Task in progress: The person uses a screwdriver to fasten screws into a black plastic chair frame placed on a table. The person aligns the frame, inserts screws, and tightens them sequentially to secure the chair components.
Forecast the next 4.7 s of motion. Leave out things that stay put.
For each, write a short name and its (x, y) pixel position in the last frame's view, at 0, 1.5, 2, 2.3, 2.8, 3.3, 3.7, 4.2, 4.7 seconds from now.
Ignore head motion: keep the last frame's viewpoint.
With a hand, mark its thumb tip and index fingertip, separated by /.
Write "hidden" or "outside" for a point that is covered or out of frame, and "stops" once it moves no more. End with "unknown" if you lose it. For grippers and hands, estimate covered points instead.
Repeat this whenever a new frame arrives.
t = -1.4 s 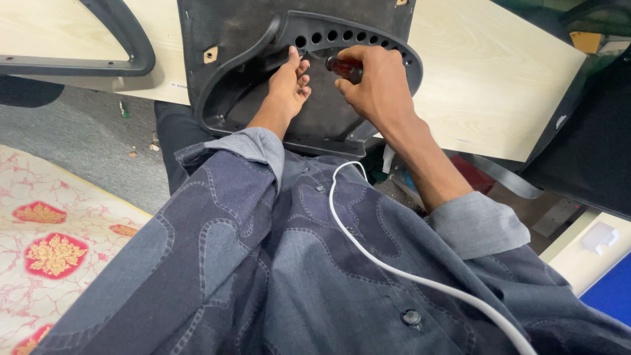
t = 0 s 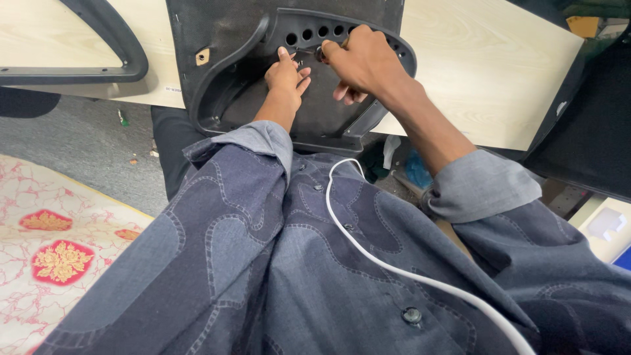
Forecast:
screwdriver with red and black handle: (323, 53) (334, 67) (335, 80) (341, 73) (325, 62) (328, 59) (322, 60) (329, 58) (319, 58)
left hand: (281, 50)/(297, 56) (256, 69)/(267, 73) (262, 78)/(266, 77) (265, 79)/(271, 83) (284, 78)/(288, 83) (268, 52)/(288, 55) (273, 58)/(288, 57) (274, 63)/(287, 59) (279, 62)/(294, 57)
right hand: (330, 44)/(336, 69) (344, 81)/(345, 62) (334, 79)/(339, 91) (351, 88)/(345, 60) (335, 57)/(341, 76) (336, 54)/(334, 72) (327, 70)/(327, 58) (335, 50)/(332, 64) (327, 65)/(328, 61)

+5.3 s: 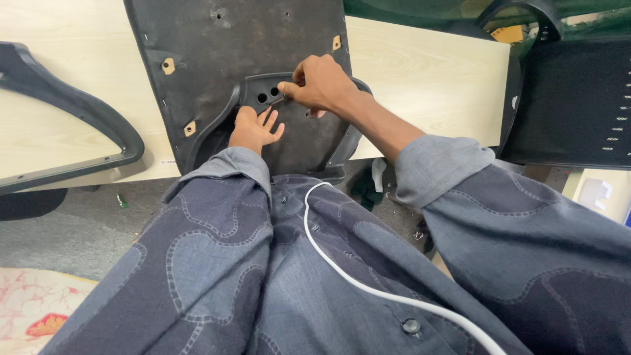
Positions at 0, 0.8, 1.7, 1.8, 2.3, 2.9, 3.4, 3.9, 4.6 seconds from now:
right hand: (287, 88)/(304, 88) (288, 91)/(303, 102) (294, 74)/(307, 102) (290, 78)/(301, 103) (289, 96)/(300, 103) (294, 105)/(293, 93) (295, 90)/(306, 106) (289, 104)/(288, 99) (291, 108)/(286, 97)

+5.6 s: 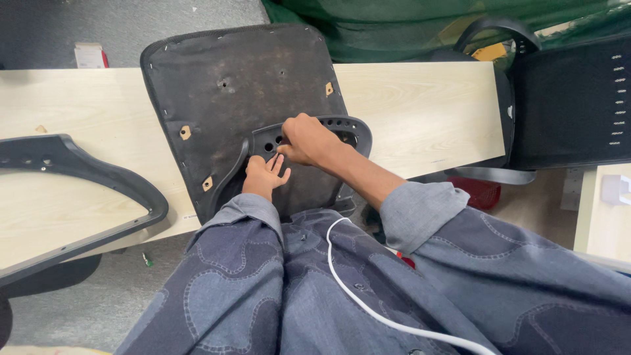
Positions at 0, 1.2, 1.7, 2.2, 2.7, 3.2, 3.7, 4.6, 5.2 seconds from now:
right hand: (282, 149)/(290, 141) (282, 139)/(297, 136) (288, 142)/(300, 151) (299, 147)/(288, 139) (277, 136)/(298, 149) (293, 148)/(284, 139) (284, 146)/(301, 144) (282, 138)/(305, 156) (285, 148)/(297, 152)

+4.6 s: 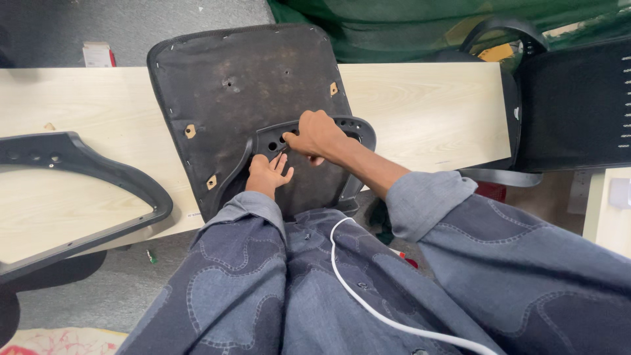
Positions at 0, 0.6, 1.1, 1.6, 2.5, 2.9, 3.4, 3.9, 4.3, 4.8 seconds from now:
right hand: (287, 135)/(310, 153) (290, 145)/(302, 149) (290, 150)/(293, 139) (296, 147)/(305, 155) (283, 148)/(300, 149) (280, 146)/(304, 142) (297, 149)/(307, 157) (307, 151)/(293, 144) (285, 147)/(305, 154) (294, 153)/(298, 144)

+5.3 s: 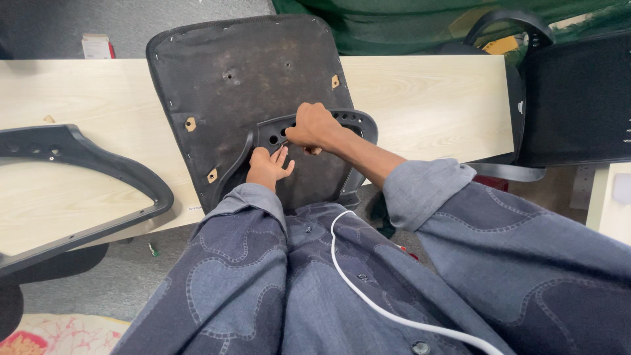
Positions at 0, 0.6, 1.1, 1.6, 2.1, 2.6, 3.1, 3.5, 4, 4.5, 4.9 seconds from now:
screwdriver with red and black handle: (287, 140) (287, 140) (292, 135) (286, 138) (306, 133) (341, 176) (349, 171) (351, 181) (351, 179) (348, 174) (352, 165)
left hand: (262, 154)/(270, 151) (261, 152)/(272, 148) (261, 151)/(270, 147) (261, 150)/(272, 146) (276, 158)/(282, 165) (281, 164)/(282, 164) (285, 144)/(281, 144) (287, 136)/(281, 138) (286, 138)/(282, 140) (293, 159)/(295, 160) (299, 141)/(302, 138)
right hand: (292, 130)/(307, 143) (297, 141)/(301, 135) (298, 140)/(299, 133) (293, 130)/(303, 144) (315, 131)/(315, 140) (349, 186)/(350, 183) (356, 182)/(356, 177) (357, 192)/(357, 187) (357, 190)/(356, 186) (356, 183)/(355, 178) (360, 176)/(358, 164)

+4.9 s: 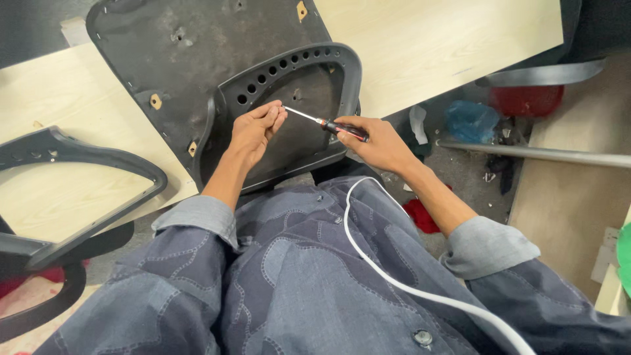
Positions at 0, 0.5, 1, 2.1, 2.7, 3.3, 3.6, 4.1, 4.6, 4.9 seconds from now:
screwdriver with red and black handle: (329, 125) (338, 119) (347, 108) (342, 116) (343, 114) (366, 77) (378, 66) (374, 60) (332, 63) (324, 64)
small metal screw: (282, 106) (283, 109) (289, 105) (283, 107) (285, 101) (301, 62) (318, 54) (324, 63) (302, 74) (298, 77)
left hand: (275, 108)/(280, 103) (278, 108)/(281, 105) (283, 109)/(284, 101) (277, 110)/(278, 103) (280, 102)/(282, 94) (290, 64)/(298, 59) (310, 56)/(316, 49) (318, 100)/(318, 95) (311, 96)/(291, 89) (315, 100)/(300, 88)
right hand: (339, 136)/(339, 122) (355, 130)/(345, 115) (367, 116)/(351, 105) (363, 121)/(346, 116) (362, 129)/(352, 115) (384, 100)/(378, 70) (397, 91)/(394, 64) (392, 64)/(391, 55) (342, 61)/(346, 50) (332, 64)/(335, 51)

